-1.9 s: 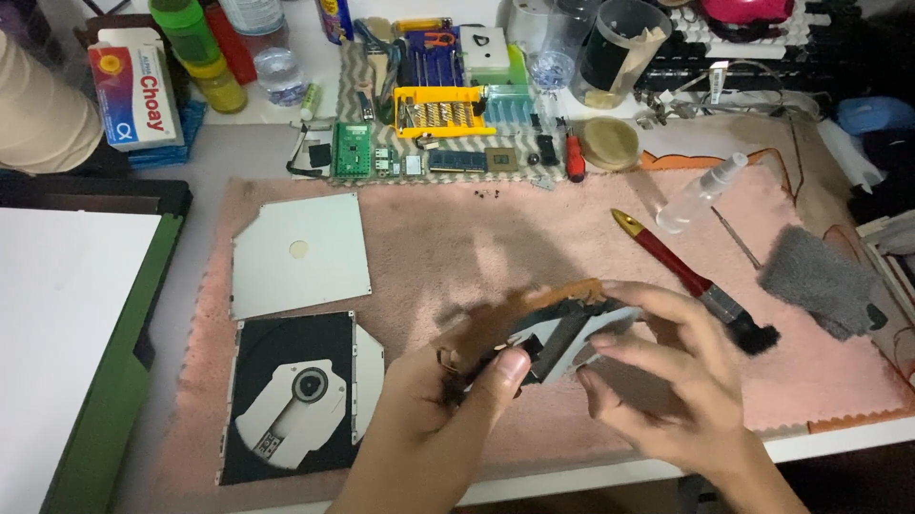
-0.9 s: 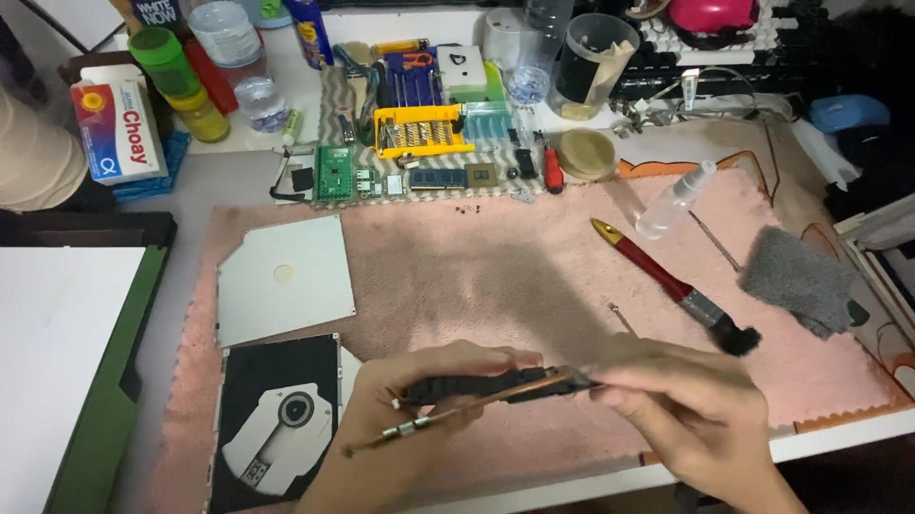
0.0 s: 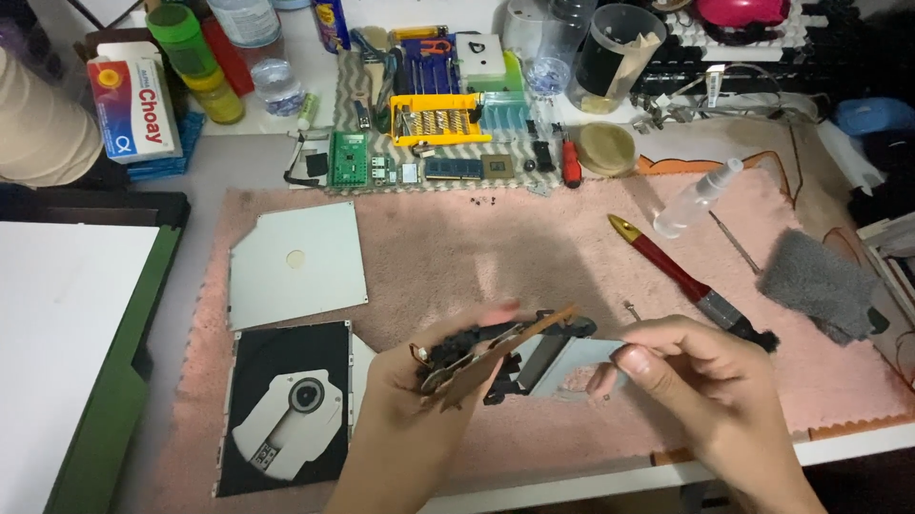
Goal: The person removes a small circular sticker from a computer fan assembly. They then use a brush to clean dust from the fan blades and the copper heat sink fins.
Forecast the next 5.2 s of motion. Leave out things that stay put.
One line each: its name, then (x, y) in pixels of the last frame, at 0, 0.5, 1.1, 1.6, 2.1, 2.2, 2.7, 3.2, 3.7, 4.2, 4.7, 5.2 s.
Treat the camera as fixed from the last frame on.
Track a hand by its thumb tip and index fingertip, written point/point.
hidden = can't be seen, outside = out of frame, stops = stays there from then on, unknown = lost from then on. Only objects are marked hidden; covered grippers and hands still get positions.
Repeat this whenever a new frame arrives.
laptop fan assembly with copper heat pipe: (518, 360) (532, 356) (524, 378) (526, 387) (526, 393) (525, 395) (511, 364) (550, 361) (547, 356) (534, 357) (528, 360) (525, 359)
left hand: (505, 359)/(515, 320) (509, 367)/(535, 329) (512, 453)/(543, 361) (527, 470)/(533, 371) (550, 462)/(536, 377) (538, 458)/(535, 377) (513, 381)/(514, 341) (598, 319)/(600, 303) (591, 315)/(579, 326) (560, 317)/(542, 347) (509, 365)/(483, 403) (518, 371)/(500, 416)
right hand: (625, 355)/(605, 366) (624, 386)/(618, 373) (602, 417)/(608, 401) (605, 415)/(608, 405) (615, 420)/(612, 416) (613, 421)/(610, 416) (600, 411)/(601, 384) (628, 314)/(613, 331) (633, 315)/(621, 331) (624, 325)/(615, 337) (613, 326)/(600, 336) (607, 325)/(592, 327)

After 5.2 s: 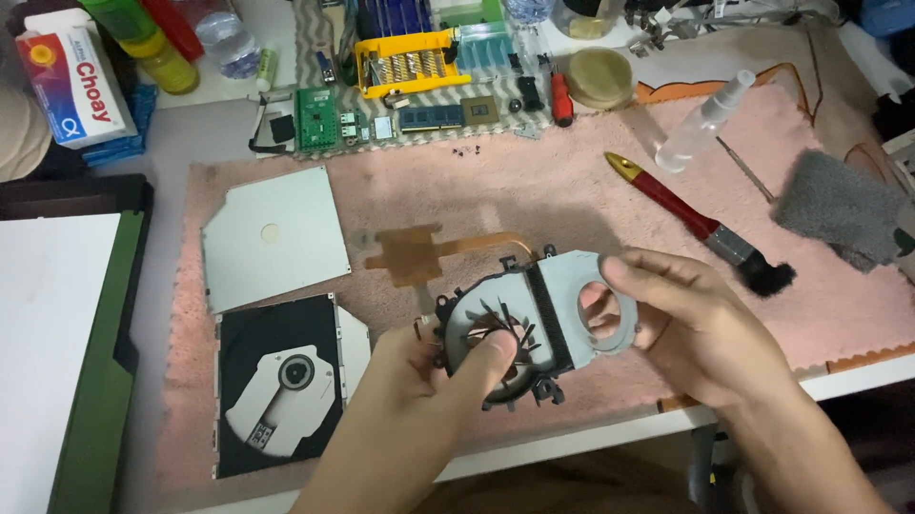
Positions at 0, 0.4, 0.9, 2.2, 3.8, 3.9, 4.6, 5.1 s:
laptop fan assembly with copper heat pipe: (520, 317) (516, 311) (515, 310) (532, 282) (526, 271) (526, 271) (548, 277) (501, 238)
left hand: (510, 331)/(494, 380) (511, 337)/(505, 385) (514, 337)/(513, 380) unknown
right hand: (608, 273)/(592, 277) (610, 269)/(595, 292) (610, 273)/(592, 288) (624, 242)/(592, 261) (698, 228)/(697, 204) (708, 229)/(707, 210) (682, 259)/(678, 234) (714, 247)/(708, 223)

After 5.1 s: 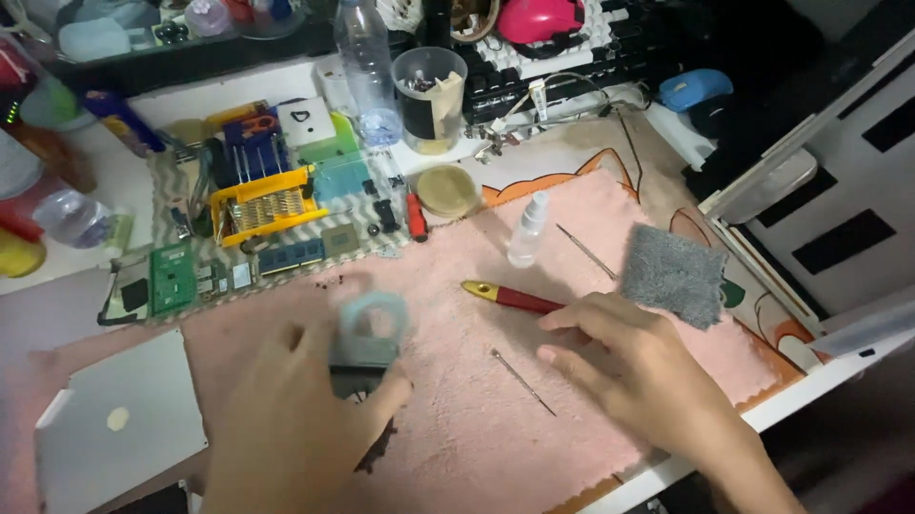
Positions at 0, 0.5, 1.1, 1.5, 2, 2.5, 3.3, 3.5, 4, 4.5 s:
laptop fan assembly with copper heat pipe: (360, 377) (378, 378) (355, 398) stops
small clear spray bottle: (528, 233) (528, 233) (461, 280) (415, 348) (380, 371) (392, 366) (425, 308) (458, 341) (481, 396) (412, 431)
left hand: (401, 375)/(352, 321) (408, 356)/(321, 364) (324, 468)/(303, 436) outside/(288, 499) (253, 496)/(247, 503) (223, 501)/(217, 503) (230, 505)/(230, 491) (226, 507)/(230, 488) (169, 507)/(164, 504) (141, 513)/outside
right hand: (542, 360)/(539, 333) (526, 273)/(576, 205) (449, 296)/(435, 225) (390, 374)/(362, 329) (340, 381)/(311, 366) (373, 369)/(336, 363) (403, 318)/(384, 304) (438, 351)/(411, 333) (457, 406)/(423, 393) (378, 437)/(350, 427)

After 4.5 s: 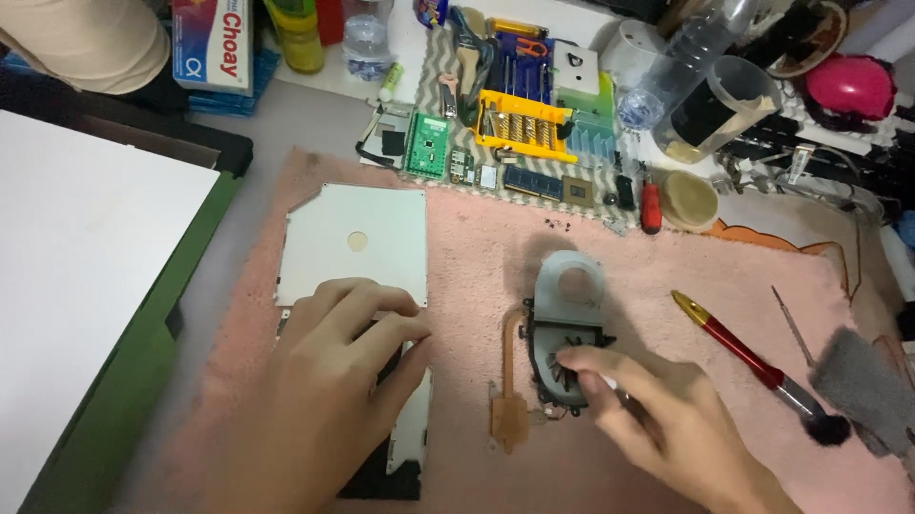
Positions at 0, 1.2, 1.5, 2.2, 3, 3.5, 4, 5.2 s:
small clear spray bottle: (620, 397) (609, 460) (698, 411) (692, 267) stops
paintbrush with red and gold handle: (761, 368) (761, 368) (761, 368) (761, 368) (861, 428) (597, 385) (562, 391) (608, 445)
left hand: (429, 339)/(420, 340) (336, 313)/(327, 303) (378, 349)/(374, 334) (491, 455)/(485, 393) (493, 409)/(465, 404) (437, 426)/(444, 422) (421, 416)/(448, 409) (416, 403)/(436, 398)
right hand: (593, 386)/(569, 363) (583, 445)/(554, 425) (689, 398)/(670, 379) (701, 279)/(703, 239) (784, 405)/(791, 413) (531, 418)/(535, 396) (508, 416)/(503, 384) (533, 463)/(521, 441)

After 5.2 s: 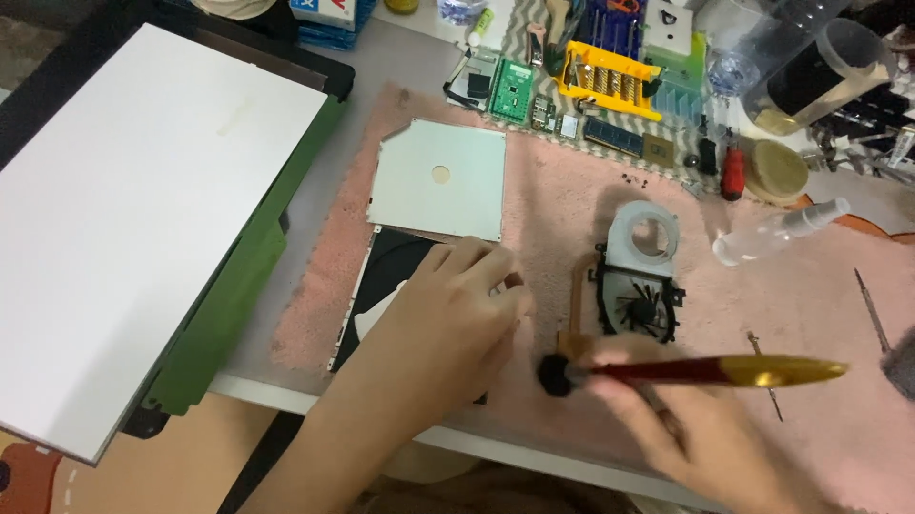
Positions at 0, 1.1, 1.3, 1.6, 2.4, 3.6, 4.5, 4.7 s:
paintbrush with red and gold handle: (686, 371) (703, 309) (673, 234) (671, 280) (642, 309) (672, 347) (736, 349) (733, 350)
left hand: (496, 320)/(515, 318) (570, 383)/(564, 324) (576, 378)/(559, 289) (569, 378)/(553, 304) (575, 368)/(543, 270) (576, 426)/(571, 339) (578, 368)/(567, 343) (574, 369)/(571, 344)
right hand: (599, 390)/(586, 373) (622, 331)/(607, 317) (605, 258)/(599, 248) (605, 298)/(596, 306) (584, 329)/(582, 320) (603, 375)/(589, 370) (647, 361)/(635, 348) (644, 353)/(626, 345)

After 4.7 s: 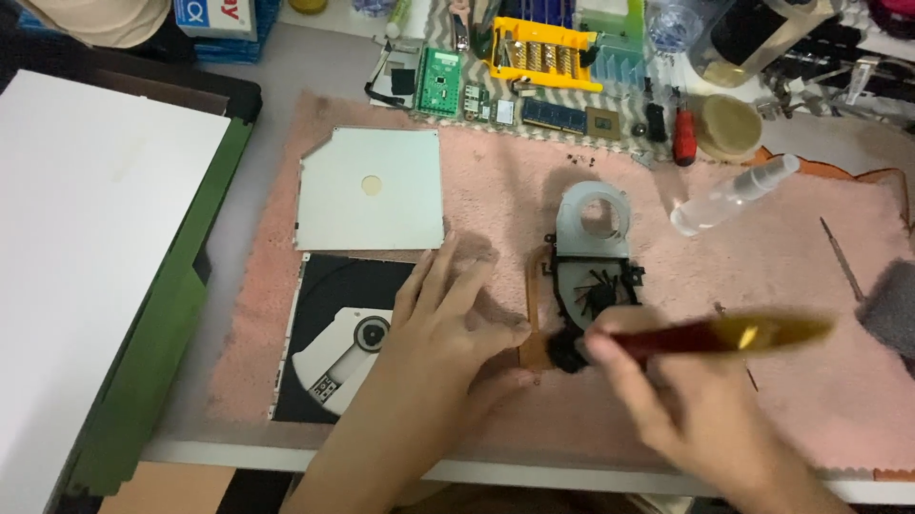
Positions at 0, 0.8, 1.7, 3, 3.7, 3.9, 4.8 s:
paintbrush with red and gold handle: (683, 338) (634, 374) (552, 311) (627, 236) (615, 238) (616, 223) (639, 177)
left hand: (530, 376)/(525, 348) (527, 384)/(510, 341) (530, 382)/(511, 298) (531, 382)/(507, 335) (534, 360)/(515, 359) (529, 359)/(503, 364) (520, 359)/(509, 356)
right hand: (600, 349)/(585, 340) (571, 391)/(559, 363) (518, 355)/(513, 331) (571, 290)/(558, 293) (559, 278)/(544, 267) (558, 268)/(542, 260) (569, 223)/(576, 229)

